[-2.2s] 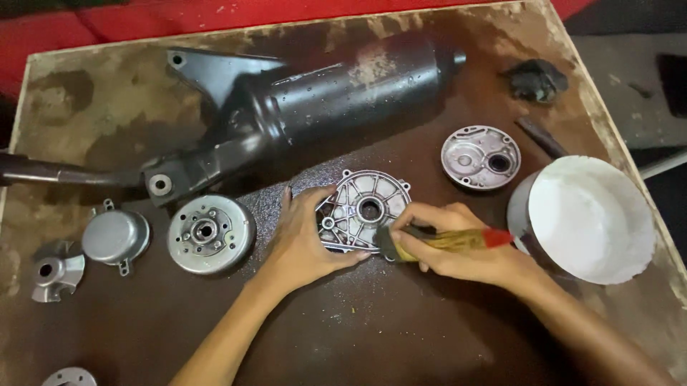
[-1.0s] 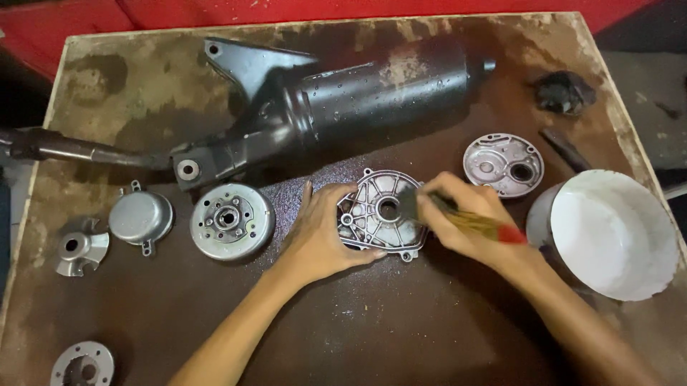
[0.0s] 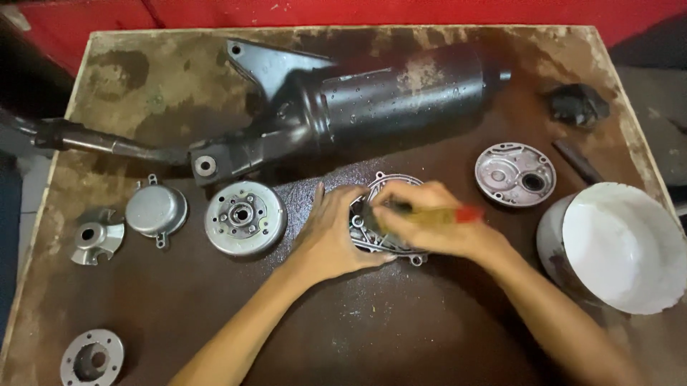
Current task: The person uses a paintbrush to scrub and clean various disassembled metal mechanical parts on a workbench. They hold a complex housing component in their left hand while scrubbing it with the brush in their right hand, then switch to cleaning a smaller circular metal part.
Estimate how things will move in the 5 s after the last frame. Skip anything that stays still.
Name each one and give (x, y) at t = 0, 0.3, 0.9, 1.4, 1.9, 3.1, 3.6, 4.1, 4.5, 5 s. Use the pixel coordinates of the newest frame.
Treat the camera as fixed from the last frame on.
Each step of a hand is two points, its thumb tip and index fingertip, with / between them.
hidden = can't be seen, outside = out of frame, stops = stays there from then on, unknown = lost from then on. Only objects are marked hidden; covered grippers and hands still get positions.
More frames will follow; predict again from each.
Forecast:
yellow paintbrush with red tip: (421, 217) (433, 213) (444, 213) (435, 205) (485, 225) (495, 216) (498, 221) (491, 222) (487, 216) (488, 214)
right hand: (380, 214)/(378, 211) (395, 206)/(390, 202) (408, 193)/(406, 185) (395, 196)/(391, 193) (446, 209)/(441, 209) (464, 216)/(456, 221) (464, 222)/(457, 221) (458, 220)/(451, 222) (463, 191)/(454, 191) (461, 190)/(452, 192)

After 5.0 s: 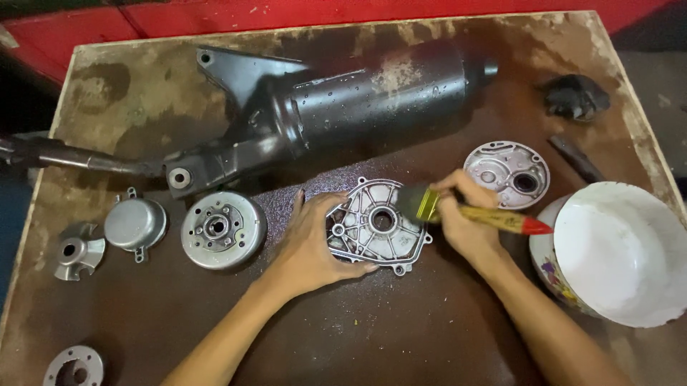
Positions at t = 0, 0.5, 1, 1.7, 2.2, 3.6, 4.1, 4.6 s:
yellow paintbrush with red tip: (474, 216) (437, 206) (437, 193) (415, 190) (414, 206) (404, 210) (235, 306) (202, 292)
ribbed metal gear housing cover: (376, 226) (371, 223) (376, 222) (376, 219) (376, 219) (360, 222) (171, 356) (137, 355)
left hand: (372, 275)/(338, 191) (372, 273)/(339, 191) (376, 273)/(345, 190) (378, 269)/(342, 186) (379, 268)/(347, 189) (364, 278)/(350, 199) outside/(156, 337) (185, 383)/(138, 316)
right hand: (446, 191)/(437, 193) (403, 198)/(402, 200) (396, 179)/(402, 177) (376, 184)/(372, 184) (372, 195)/(368, 192) (352, 203)/(353, 194) (181, 326)/(182, 310) (148, 307)/(153, 299)

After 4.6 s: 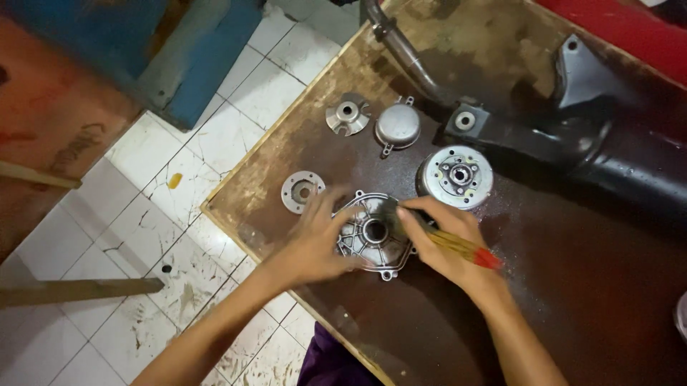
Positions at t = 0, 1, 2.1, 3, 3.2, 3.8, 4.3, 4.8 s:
yellow paintbrush with red tip: (440, 238) outside (685, 335) (673, 353) (673, 354) (681, 357) (669, 354) (677, 359)
ribbed metal gear housing cover: (370, 235) (398, 240) stops
small round metal cap with two tabs: (397, 125) (507, 210) (572, 259) (568, 260) (567, 254) (566, 258) (576, 263) (576, 267)
left hand: (367, 269)/(366, 205) (518, 184)/(540, 170) (570, 224)/(597, 239) (578, 225)/(612, 243) (570, 220)/(607, 245) (563, 223)/(596, 246) (582, 228)/(614, 248) (583, 233)/(609, 251)
right hand: (403, 217)/(402, 212) outside (641, 276)/(644, 270) (651, 301)/(648, 296) (651, 298)/(648, 295) (641, 297)/(637, 297) (636, 296)/(639, 292) (644, 297)/(647, 291)

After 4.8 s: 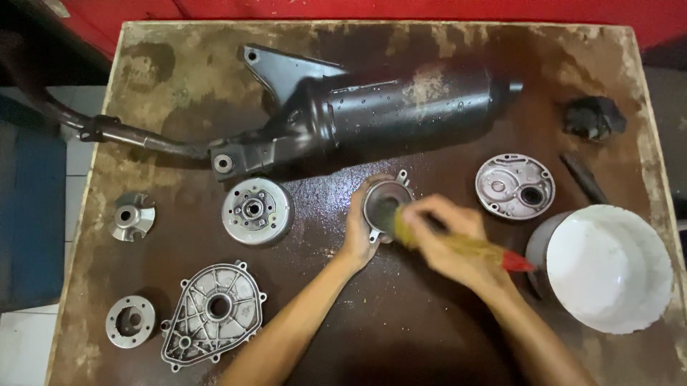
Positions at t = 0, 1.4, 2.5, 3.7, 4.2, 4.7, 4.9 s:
yellow paintbrush with red tip: (453, 242) (453, 242) (457, 244) (460, 246) (453, 251) (448, 257) (452, 244)
left hand: (361, 184)/(392, 182) (348, 182)/(387, 184) (364, 185)/(397, 184) (347, 182)/(384, 178) (351, 178)/(388, 173) (358, 190)/(391, 185) (363, 188)/(394, 185)

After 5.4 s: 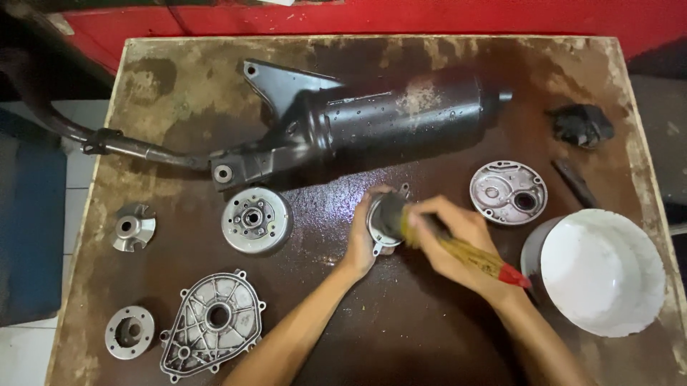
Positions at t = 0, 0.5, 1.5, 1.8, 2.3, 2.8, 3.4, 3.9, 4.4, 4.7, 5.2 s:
yellow paintbrush with red tip: (453, 247) (451, 247) (458, 244) (447, 255) (454, 250) (465, 240) (456, 253) (459, 247) (452, 251) (456, 252) (451, 265)
small round metal cap with two tabs: (391, 219) (389, 218) (376, 210) (371, 208) (387, 218) (394, 221) (393, 223) (392, 222) (385, 217) (386, 218) (379, 216)
left hand: (364, 196)/(393, 193) (361, 195)/(392, 190) (349, 190)/(380, 184) (346, 191)/(383, 185) (359, 197)/(391, 192) (369, 195)/(399, 192) (369, 199)/(399, 198) (367, 197)/(398, 197) (355, 196)/(388, 192) (356, 194)/(387, 189) (350, 192)/(382, 184)
right hand: (416, 218)/(412, 213) (411, 222)/(409, 217) (414, 226)/(410, 221) (406, 233)/(403, 227) (414, 222)/(412, 216) (424, 220)/(422, 211) (416, 225)/(411, 220) (423, 219)/(415, 210) (414, 225)/(402, 216) (416, 225)/(403, 216) (410, 233)/(399, 222)

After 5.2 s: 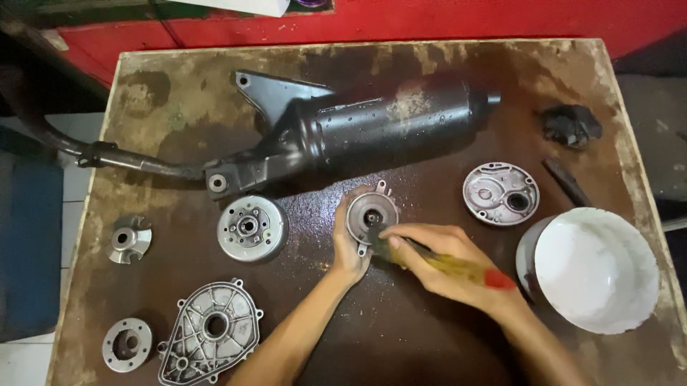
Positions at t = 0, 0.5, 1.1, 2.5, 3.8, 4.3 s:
yellow paintbrush with red tip: (442, 264) (448, 254) (456, 238) (438, 262) (447, 256) (446, 252)
small round metal cap with two tabs: (371, 218) (372, 217) (373, 215) (380, 218) (387, 225) (385, 223)
left hand: (342, 195)/(374, 185) (343, 194)/(375, 187) (342, 196)/(373, 188) (348, 197)/(378, 190) (356, 202)/(387, 197) (354, 199)/(387, 195)

